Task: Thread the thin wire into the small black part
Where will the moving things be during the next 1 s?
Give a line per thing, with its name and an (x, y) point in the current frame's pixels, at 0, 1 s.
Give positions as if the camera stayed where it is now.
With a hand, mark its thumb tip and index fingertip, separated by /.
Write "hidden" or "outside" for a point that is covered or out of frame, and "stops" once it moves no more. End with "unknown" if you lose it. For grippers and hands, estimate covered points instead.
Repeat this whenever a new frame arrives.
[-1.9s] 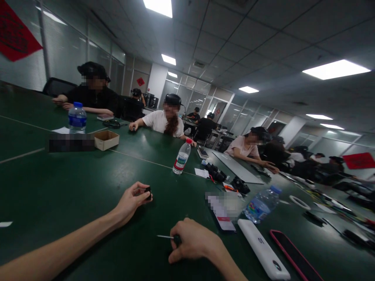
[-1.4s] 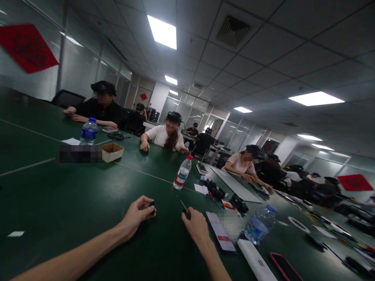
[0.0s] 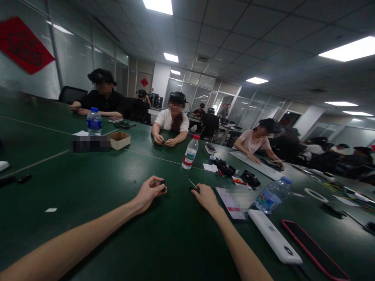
small black part: (162, 185) (158, 192)

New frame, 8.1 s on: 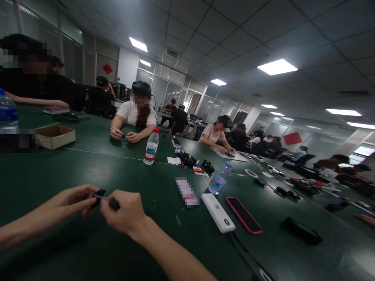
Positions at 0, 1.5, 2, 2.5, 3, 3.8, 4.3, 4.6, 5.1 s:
small black part: (99, 195) (127, 177) stops
thin screwdriver with black handle: (110, 201) (145, 181) (139, 185) (138, 187) (140, 186) stops
left hand: (98, 198)/(102, 193) (127, 179)/(131, 172) (126, 176)/(129, 170) (126, 176)/(130, 170) (128, 176)/(130, 169) (126, 174)/(130, 170) (127, 174)/(130, 170) (130, 178)/(132, 174) (130, 177)/(132, 176)
right hand: (103, 202)/(107, 202) (142, 184)/(145, 181) (139, 185)/(141, 189) stops

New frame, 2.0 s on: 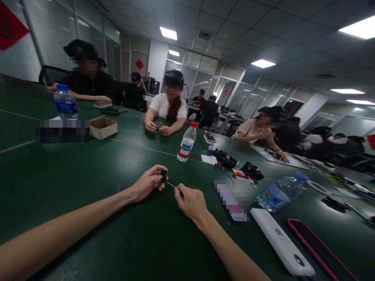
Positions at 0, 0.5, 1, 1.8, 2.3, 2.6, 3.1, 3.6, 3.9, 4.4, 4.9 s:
left hand: (164, 178)/(166, 170) (164, 177)/(167, 171) (165, 177)/(167, 169) (164, 175)/(166, 170) (165, 175)/(167, 170) (168, 181)/(169, 175) (168, 179)/(169, 177) (167, 178)/(171, 174) (166, 176)/(169, 173) (165, 177)/(167, 172) (166, 178)/(167, 175)

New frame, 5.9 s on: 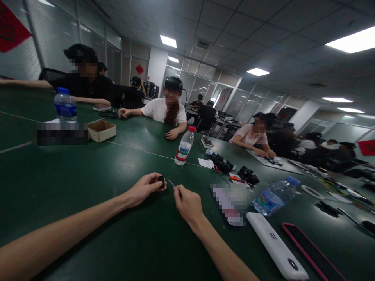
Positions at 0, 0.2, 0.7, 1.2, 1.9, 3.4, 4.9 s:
small black part: (162, 181) (162, 181) (161, 182) (163, 197) (165, 190) (161, 187) (159, 190)
thin screwdriver with black handle: (175, 187) (176, 190) (174, 191) (171, 201) (175, 198) (176, 194) (173, 198)
left hand: (165, 182)/(166, 179) (163, 180)/(166, 174) (166, 184)/(167, 182) (169, 194)/(169, 197) (169, 192)/(167, 195) (164, 183)/(164, 182) (165, 180)/(162, 190)
right hand: (176, 189)/(176, 193) (174, 191)/(175, 194) (174, 191)/(175, 193) (165, 205)/(169, 196) (170, 199)/(170, 193) (172, 195)/(176, 193) (167, 198)/(177, 203)

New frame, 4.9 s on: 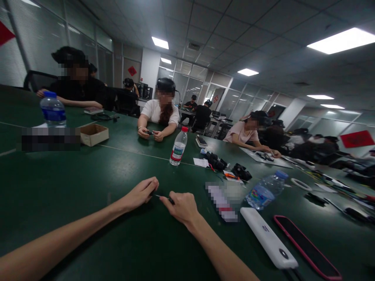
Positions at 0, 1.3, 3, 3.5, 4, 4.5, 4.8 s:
small black part: (154, 190) (151, 179) stops
thin screwdriver with black handle: (168, 198) (177, 183) (188, 222) (189, 183) (188, 185) (184, 187) (182, 188)
left hand: (158, 181)/(156, 190) (158, 180)/(156, 179) stops
right hand: (162, 198)/(172, 202) (170, 180)/(171, 191) (160, 238)/(150, 239) (177, 185)/(177, 185) (178, 186)/(175, 189) (174, 190)/(172, 192) (173, 192)/(172, 194)

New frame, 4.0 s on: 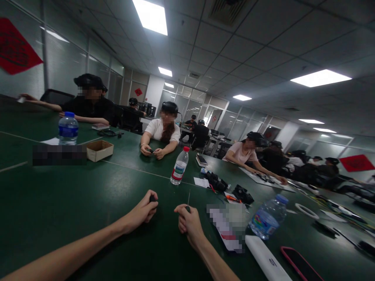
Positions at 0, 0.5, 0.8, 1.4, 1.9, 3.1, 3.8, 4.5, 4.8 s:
small black part: (152, 199) (153, 200) (152, 200) (154, 200) (155, 203) (157, 203) (156, 204) (160, 207) (158, 202)
thin screwdriver with black handle: (188, 207) (185, 208) (182, 210) (183, 207) (181, 211) (172, 217) (172, 216) (175, 211) (172, 213)
left hand: (158, 200)/(157, 200) (158, 203)/(158, 202) (157, 203)/(156, 201) (158, 204)/(157, 202) (160, 204)/(161, 204) (160, 203)/(163, 198) (159, 202)/(162, 196) (162, 209)/(164, 205) (158, 201)/(161, 194)
right hand: (178, 207)/(176, 211) (174, 212)/(172, 214) (174, 213)/(172, 216) (173, 211)/(172, 212) (173, 215)/(171, 217) (168, 216)/(172, 221) (169, 214)/(173, 221) (173, 209)/(174, 215) (170, 212)/(171, 216)

